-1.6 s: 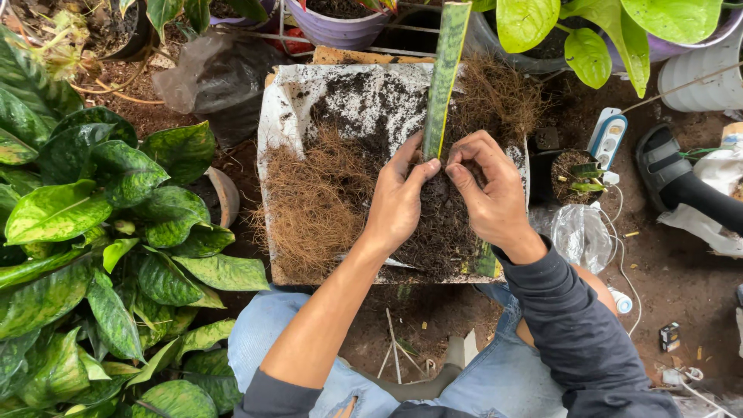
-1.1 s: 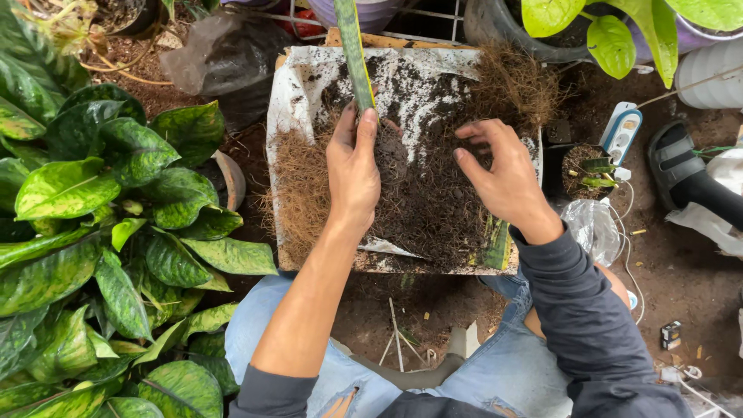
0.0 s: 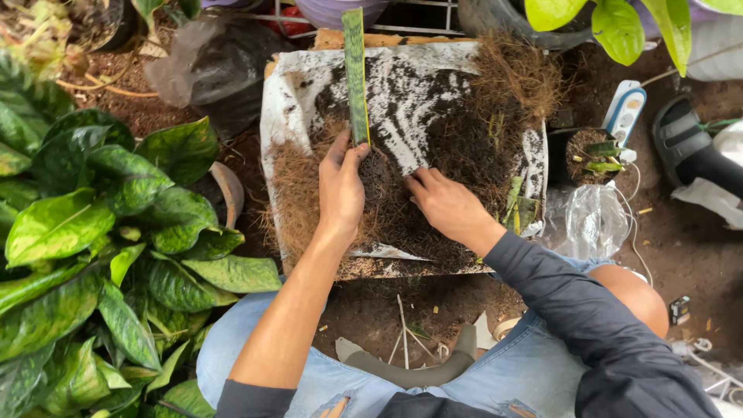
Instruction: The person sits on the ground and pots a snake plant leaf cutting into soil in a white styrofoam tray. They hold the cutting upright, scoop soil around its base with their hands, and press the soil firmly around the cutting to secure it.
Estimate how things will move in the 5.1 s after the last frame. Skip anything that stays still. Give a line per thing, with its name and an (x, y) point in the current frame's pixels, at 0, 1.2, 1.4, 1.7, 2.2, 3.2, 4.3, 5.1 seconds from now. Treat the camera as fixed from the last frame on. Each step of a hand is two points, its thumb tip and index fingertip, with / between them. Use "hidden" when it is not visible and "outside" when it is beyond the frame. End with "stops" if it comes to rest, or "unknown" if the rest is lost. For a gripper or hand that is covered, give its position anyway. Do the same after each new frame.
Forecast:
snake plant leaf cutting with soil ball: (358, 99) (504, 121) (511, 127) (506, 130) (497, 125) (487, 135) (441, 91) (487, 91)
left hand: (360, 149)/(359, 128) (451, 155)/(465, 165) (455, 163)/(469, 170) (458, 169)/(467, 168) (453, 165)/(470, 168) (430, 167)/(444, 176) (441, 143)/(444, 151) (455, 134)/(458, 83)
right hand: (417, 201)/(413, 179) (504, 198)/(505, 180) (513, 195)/(514, 179) (508, 195)/(505, 180) (507, 192)/(501, 174) (486, 216)/(496, 189) (471, 176)/(478, 143) (464, 147)/(447, 126)

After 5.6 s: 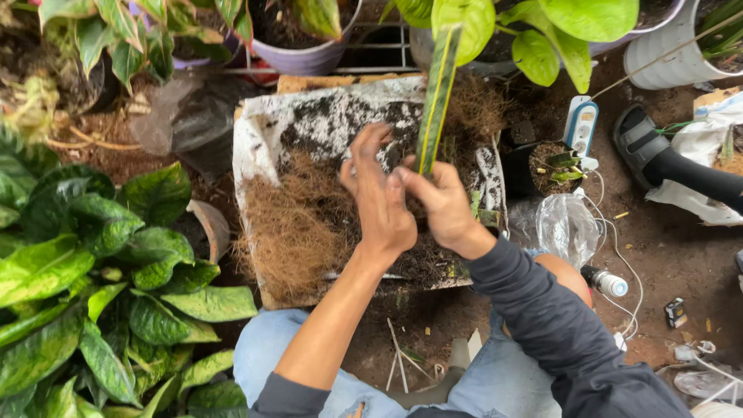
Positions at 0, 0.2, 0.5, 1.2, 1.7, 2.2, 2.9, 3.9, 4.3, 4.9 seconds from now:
snake plant leaf cutting with soil ball: (434, 118) (476, 104) (481, 107) (437, 102) (444, 105) (430, 105) (421, 106) (448, 91) (454, 100) (426, 108)
left hand: (393, 173)/(387, 127) (395, 169)/(395, 127) (399, 152)/(407, 131) (390, 149)/(420, 147) (398, 151)/(422, 152) (390, 148)/(417, 137) (393, 160)/(414, 144) (410, 147)/(427, 134) (382, 152)/(404, 135) (397, 162)/(411, 157)
right hand: (407, 172)/(400, 171) (423, 162)/(415, 152) (424, 164)/(416, 154) (435, 156)/(413, 144) (437, 161)/(417, 142) (432, 166)/(406, 140) (416, 177)/(402, 152) (431, 155)/(424, 137) (415, 164)/(414, 146) (410, 164)/(402, 142)

